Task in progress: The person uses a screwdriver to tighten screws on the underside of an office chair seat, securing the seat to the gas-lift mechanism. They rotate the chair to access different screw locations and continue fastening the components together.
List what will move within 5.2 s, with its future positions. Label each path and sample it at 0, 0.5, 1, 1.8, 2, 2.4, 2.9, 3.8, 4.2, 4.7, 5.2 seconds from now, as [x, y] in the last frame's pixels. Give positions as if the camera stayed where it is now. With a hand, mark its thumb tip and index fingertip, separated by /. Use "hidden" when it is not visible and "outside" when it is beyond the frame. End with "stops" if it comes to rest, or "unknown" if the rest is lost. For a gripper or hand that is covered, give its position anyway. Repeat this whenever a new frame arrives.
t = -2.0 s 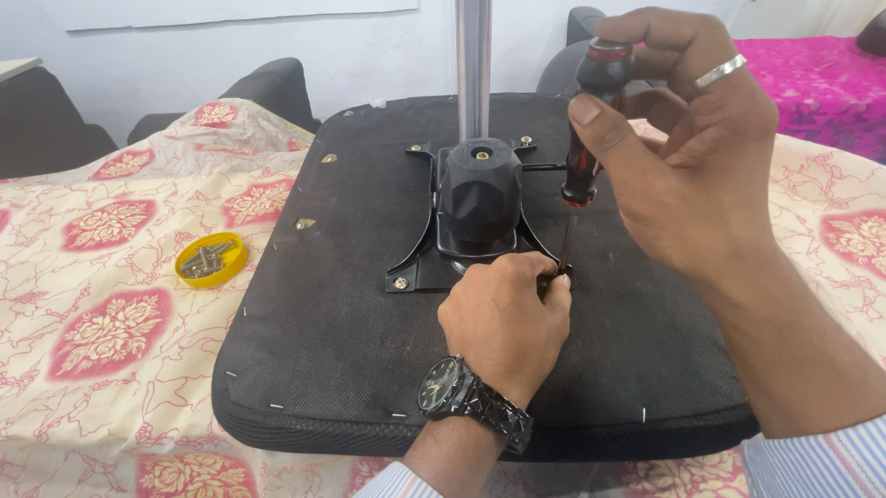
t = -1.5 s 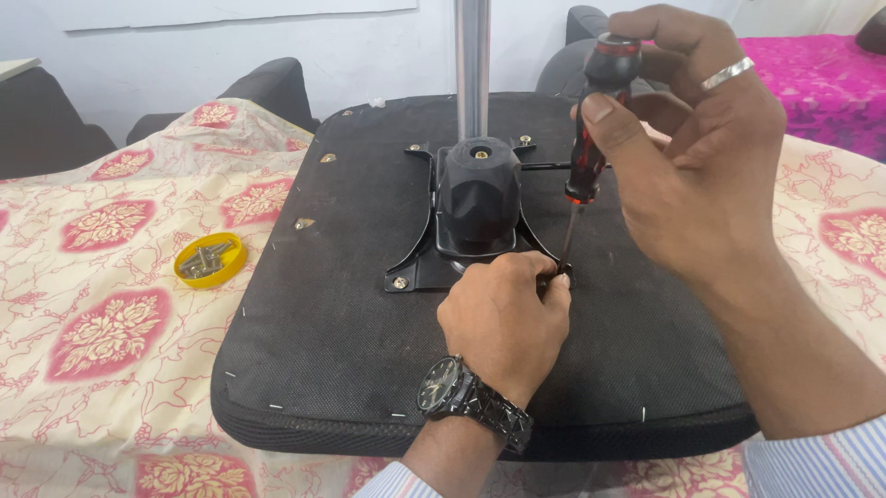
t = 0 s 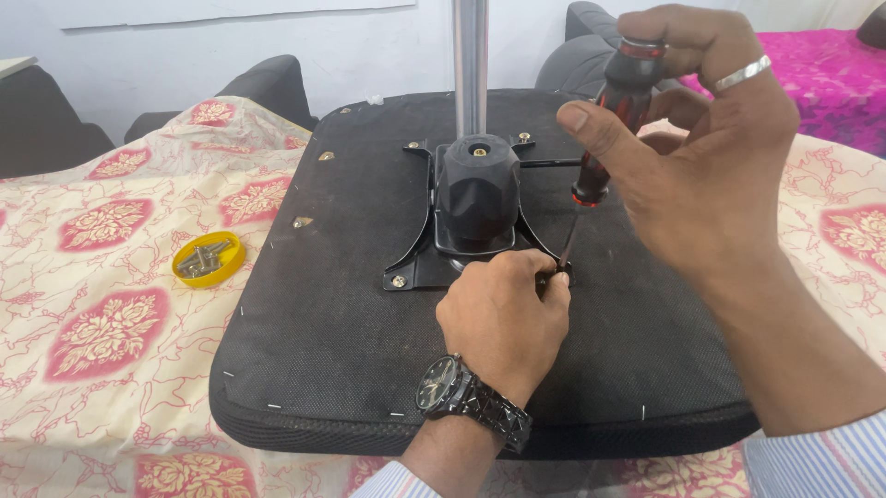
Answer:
red and black screwdriver: [597, 163] [590, 160] [587, 159] [595, 156] [584, 156] [584, 168] [595, 169] [674, 201] [608, 274] [606, 230] [332, 257]
small metal screw: hidden hidden hidden [553, 273] [555, 274] [551, 272] [550, 274] [239, 293] stops
left hand: [558, 274]/[553, 268] [556, 273]/[551, 267] [554, 274]/[550, 267] [542, 280]/[546, 270] [543, 278]/[548, 268] [544, 282]/[548, 271] [543, 278]/[547, 270] [510, 233]/[527, 237] [557, 256]/[564, 235] [620, 294]/[591, 224] [404, 268]/[370, 308]
right hand: [579, 101]/[630, 31] [583, 97]/[622, 28] [575, 109]/[616, 29] [583, 109]/[636, 30] [587, 120]/[623, 33] [581, 130]/[626, 43] [580, 123]/[640, 42] [623, 204]/[642, 171] [571, 227]/[578, 189] [580, 175]/[627, 135] [453, 37]/[468, 39]

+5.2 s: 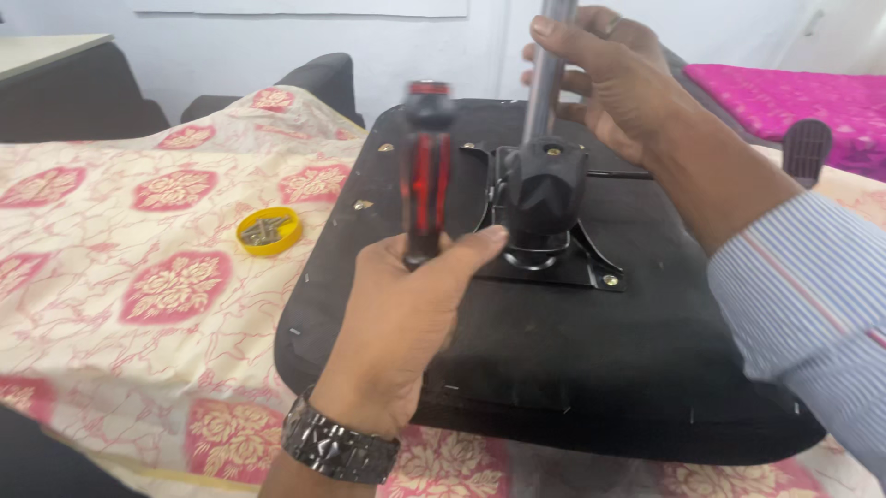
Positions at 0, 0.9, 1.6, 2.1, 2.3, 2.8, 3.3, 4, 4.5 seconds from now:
red and black screwdriver: [425, 221] [408, 328] [314, 199] [306, 167] [313, 155] [326, 135] [292, 106] [278, 102] [623, 225]
black office chair seat with gas-lift mechanism: [540, 256] [591, 192] [586, 177] [593, 216] [588, 222] [586, 215] [593, 217] [604, 229] [604, 229]
left hand: [491, 239]/[455, 273] [467, 336]/[477, 369] [369, 205]/[357, 232] [350, 195]/[347, 204] [352, 181]/[344, 190] [357, 156]/[340, 164] [319, 120]/[309, 153] [314, 90]/[314, 158] [619, 254]/[616, 230]
right hand: [548, 31]/[557, 36] outside outside outside outside outside outside/[636, 7] [618, 51]/[669, 36] [666, 197]/[615, 220]

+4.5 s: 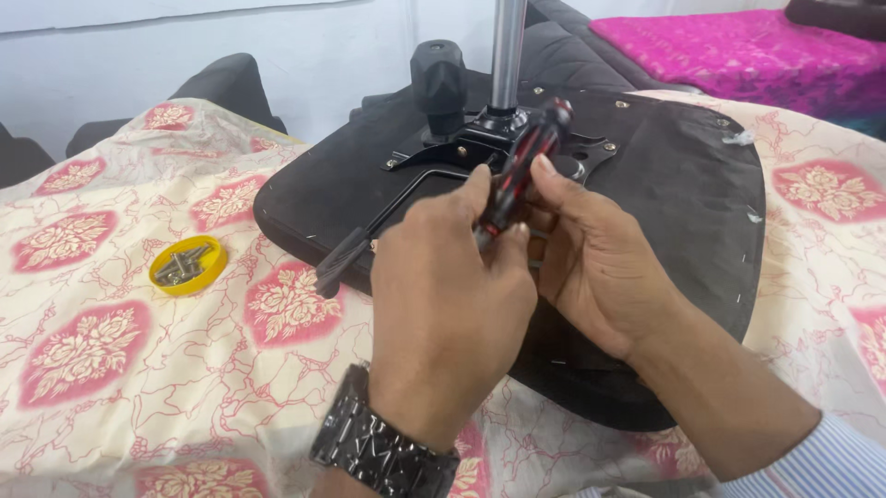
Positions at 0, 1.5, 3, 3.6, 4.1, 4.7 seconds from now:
red and black screwdriver: [508, 194] [518, 242] [519, 243] [522, 245] [519, 245] [525, 240]
small metal screw: hidden hidden [163, 238] [238, 254] [234, 246] [226, 154]
left hand: [506, 223]/[503, 200] [177, 297]/[164, 285] [149, 234]/[176, 216] [234, 259]/[241, 239] [252, 249]/[219, 228] [253, 148]/[187, 105]
right hand: [542, 160]/[502, 189] [520, 211]/[517, 218] [518, 215]/[514, 216] [521, 216]/[518, 217] [519, 218]/[514, 219] [520, 215]/[517, 212]

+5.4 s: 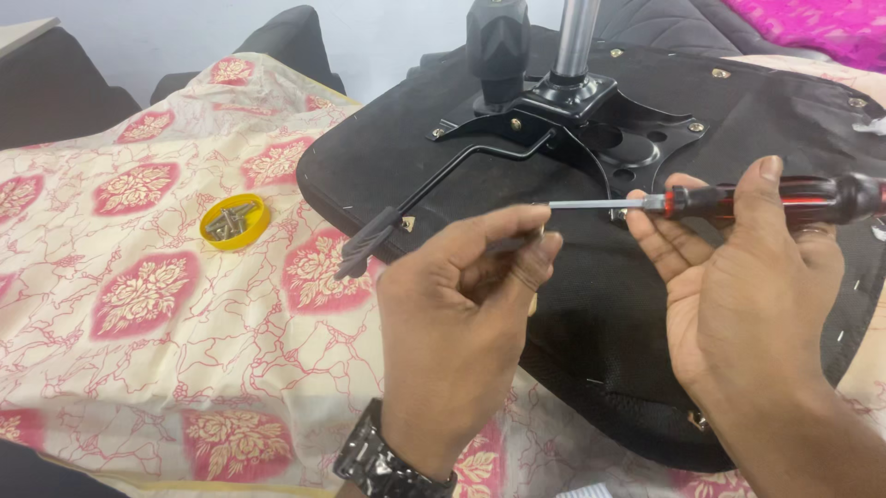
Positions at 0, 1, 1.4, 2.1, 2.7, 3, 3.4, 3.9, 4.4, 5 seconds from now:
red and black screwdriver: [713, 202] [681, 213] [684, 211] [621, 159] [537, 137] [524, 133] [519, 135] [530, 127] [537, 136] [547, 134]
small metal screw: [541, 228] [526, 301] [528, 293] [524, 290] [525, 284] [527, 279] [522, 273] [522, 272] [525, 275] [532, 279]
left hand: [551, 248]/[542, 217] [524, 312]/[527, 285] [531, 303]/[523, 280] [526, 301]/[480, 222] [528, 298]/[481, 218] [530, 295]/[486, 218] [524, 287]/[487, 220] [525, 285]/[490, 220] [529, 286]/[492, 224] [536, 288]/[496, 217]
right hand: [770, 155]/[753, 177] [726, 171]/[717, 190] [724, 169]/[720, 184] [614, 108]/[659, 38] [513, 106]/outside [509, 91]/outside [487, 95]/outside [519, 78]/outside [511, 66]/outside [506, 106]/outside

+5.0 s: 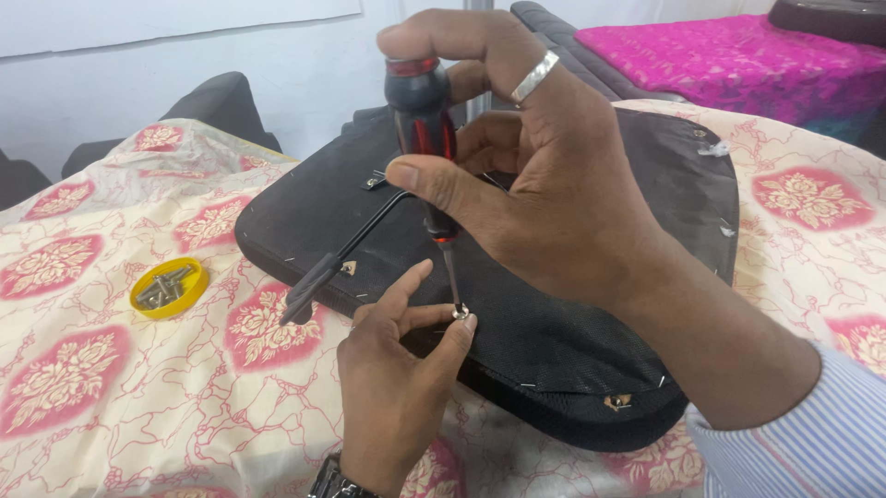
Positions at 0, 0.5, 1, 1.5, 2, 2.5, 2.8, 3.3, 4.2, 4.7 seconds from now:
right hand: [401, 175]/[407, 54] [387, 173]/[391, 45] [399, 171]/[420, 45] [387, 160]/[411, 48] [401, 162]/[426, 52] [407, 154]/[422, 52] [399, 160]/[417, 61] [401, 158]/[419, 51] [413, 121]/[417, 40] [398, 135]/[411, 38]

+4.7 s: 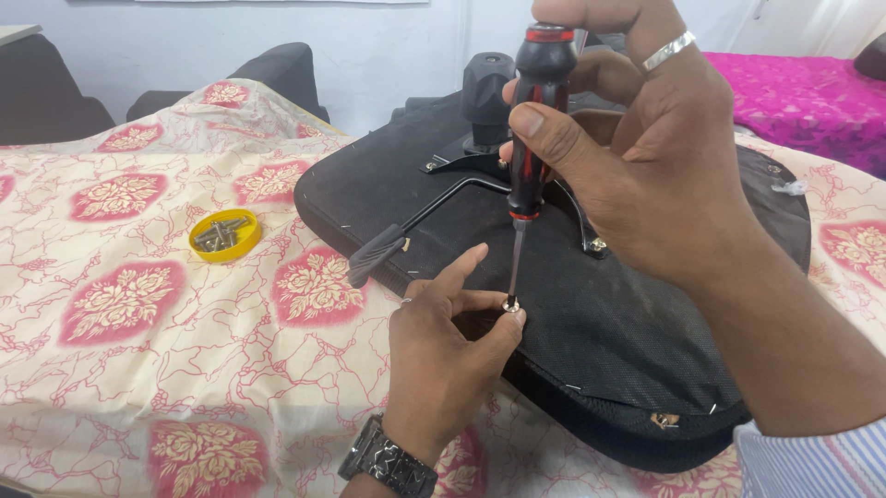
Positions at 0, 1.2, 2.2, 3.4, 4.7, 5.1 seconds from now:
red and black screwdriver: [529, 173] [545, 179] [554, 182] [520, 181] [523, 189] [538, 193]
right hand: [515, 119]/[547, 24] [528, 140]/[583, 28] [529, 143]/[596, 53] [524, 133]/[532, 31] [502, 137]/[536, 32] [508, 139]/[562, 26]

